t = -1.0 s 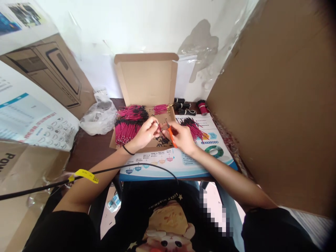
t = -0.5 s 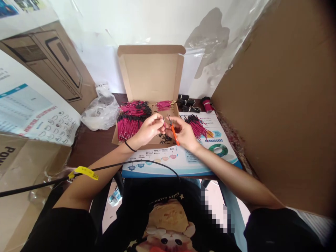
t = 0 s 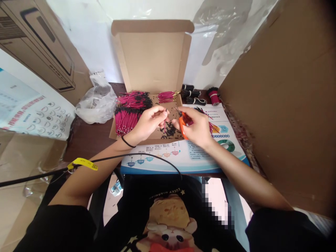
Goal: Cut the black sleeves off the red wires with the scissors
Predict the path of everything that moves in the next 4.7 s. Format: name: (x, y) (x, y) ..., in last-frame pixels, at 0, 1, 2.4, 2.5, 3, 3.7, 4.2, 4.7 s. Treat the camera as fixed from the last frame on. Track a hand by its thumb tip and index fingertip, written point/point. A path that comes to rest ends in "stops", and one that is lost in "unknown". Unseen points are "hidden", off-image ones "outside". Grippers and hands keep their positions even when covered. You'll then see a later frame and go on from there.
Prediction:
red wire with black sleeve: (166, 114) (166, 118) (165, 118) (165, 118) (160, 128) (167, 122) (163, 116) (164, 116)
left hand: (169, 114)/(168, 115) (171, 118)/(170, 119) (169, 119)/(167, 120) (169, 120)/(167, 120) (171, 123)/(168, 125) (168, 115)/(164, 128) (167, 117)/(166, 116) (166, 117)/(165, 119)
right hand: (172, 122)/(174, 112) (172, 126)/(175, 127) (168, 128)/(177, 130) (169, 129)/(174, 128) (171, 133)/(170, 123) (171, 130)/(171, 120) (169, 125)/(173, 122) (170, 124)/(172, 121)

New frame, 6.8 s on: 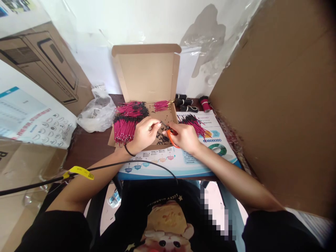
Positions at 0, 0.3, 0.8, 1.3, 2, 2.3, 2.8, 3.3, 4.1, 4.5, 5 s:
orange-handled scissors: (170, 133) (170, 133) (173, 133) (173, 132) (173, 132) (173, 133) (174, 133) (174, 124) (170, 126) (170, 126) (174, 127)
red wire with black sleeve: (159, 125) (158, 125) (161, 130) (161, 125) (161, 125) (161, 126) (160, 128) (158, 125) (164, 133) (165, 132) (161, 132)
left hand: (160, 124)/(160, 126) (159, 123)/(160, 127) (163, 126)/(160, 134) (162, 124)/(161, 128) (163, 125)/(162, 129) (162, 125)/(160, 132) (162, 123)/(159, 132) (160, 122)/(161, 127) (166, 133)/(163, 140) (166, 133)/(164, 139) (162, 132)/(160, 139)
right hand: (163, 132)/(166, 126) (163, 133)/(166, 126) (167, 134)/(166, 126) (168, 131)/(169, 125) (168, 131)/(168, 126) (167, 132)/(167, 127) (169, 131)/(169, 127) (178, 127)/(173, 116) (168, 131)/(165, 136) (169, 130)/(167, 134) (189, 113)/(184, 117)

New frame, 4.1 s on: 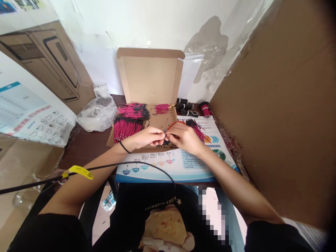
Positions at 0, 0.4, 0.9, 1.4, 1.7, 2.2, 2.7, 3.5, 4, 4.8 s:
orange-handled scissors: (171, 129) (172, 129) (175, 130) (171, 129) (173, 129) (176, 125) (175, 134) (174, 136) stops
red wire with black sleeve: (165, 135) (166, 135) (162, 134) (161, 129) (161, 127) (160, 129) (160, 129) (161, 130) (160, 128) (161, 131)
left hand: (167, 136)/(164, 142) (167, 136)/(165, 142) (164, 135)/(161, 141) (161, 129)/(166, 132) (161, 130)/(164, 133) (160, 129)/(163, 134) (160, 129)/(163, 134) (160, 130)/(163, 134) (159, 126)/(162, 132) (160, 130)/(157, 136)
right hand: (169, 134)/(166, 139) (170, 132)/(168, 136) (190, 117)/(185, 120) (170, 133)/(168, 134) (177, 130)/(172, 126) (179, 127)/(173, 118) (174, 131)/(169, 125) (172, 133)/(168, 128) (174, 132)/(171, 126) (172, 134)/(168, 127)

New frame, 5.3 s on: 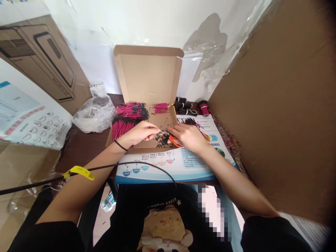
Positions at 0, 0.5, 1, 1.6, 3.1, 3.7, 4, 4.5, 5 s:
orange-handled scissors: (173, 139) (172, 139) (172, 140) (176, 133) (174, 139) (174, 140) (175, 140) (174, 139) (178, 131)
left hand: (160, 131)/(155, 137) (161, 133)/(158, 138) (162, 132)/(155, 138) (160, 127)/(162, 131) (161, 132)/(161, 136) (161, 133)/(161, 137) (162, 134)/(162, 137) (161, 133)/(161, 137) (163, 129)/(160, 132)
right hand: (168, 138)/(168, 130) (168, 140)/(169, 133) (168, 141)/(168, 133) (176, 130)/(173, 126) (171, 137)/(170, 133) (170, 139)/(169, 132) (170, 139)/(169, 132) (171, 137)/(170, 133) (178, 128)/(175, 119)

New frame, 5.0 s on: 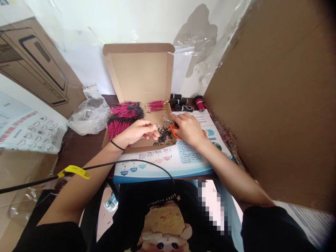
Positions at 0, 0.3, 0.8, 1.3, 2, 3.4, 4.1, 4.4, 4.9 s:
orange-handled scissors: (173, 128) (170, 128) (165, 130) (166, 128) (167, 125) (168, 122) (167, 127) (163, 129) (162, 127)
red wire with black sleeve: (156, 127) (153, 123) (156, 125) (159, 128) (160, 130) (161, 128) (141, 114) (143, 116) (148, 122)
left hand: (158, 127)/(155, 130) (155, 121)/(153, 125) (158, 126)/(156, 127) (163, 130)/(161, 134) (162, 131)/(158, 139) (162, 131)/(160, 136) (141, 120)/(137, 125) (144, 118)/(141, 123) (149, 124)/(145, 130)
right hand: (173, 125)/(170, 116) (172, 127)/(168, 113) (165, 125)/(161, 126) (160, 127)/(159, 126) (160, 129)/(160, 130) (164, 127)/(162, 130) (180, 117)/(178, 119) (167, 131)/(165, 133) (162, 135)/(163, 138)

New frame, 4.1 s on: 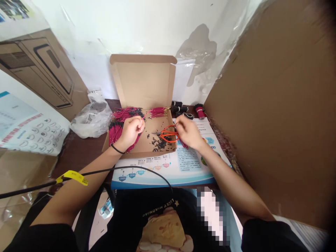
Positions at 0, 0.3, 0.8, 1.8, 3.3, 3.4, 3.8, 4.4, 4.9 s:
red wire with black sleeve: (143, 120) (144, 123) (150, 128) (159, 131) (163, 107) (162, 108) (162, 107) hidden hidden
left hand: (142, 126)/(138, 131) (145, 125)/(143, 129) (150, 130)/(146, 136) (159, 131)/(159, 129) (163, 102)/(167, 105) (163, 104)/(166, 107) (161, 104)/(164, 108) (144, 129)/(141, 131) (143, 128)/(143, 129)
right hand: (181, 125)/(178, 127) (167, 138)/(166, 140) (162, 142)/(163, 144) (162, 134)/(161, 133) (172, 135)/(165, 133) (171, 135)/(165, 133) (170, 134)/(164, 133) (169, 134)/(165, 131) (171, 133)/(166, 124)

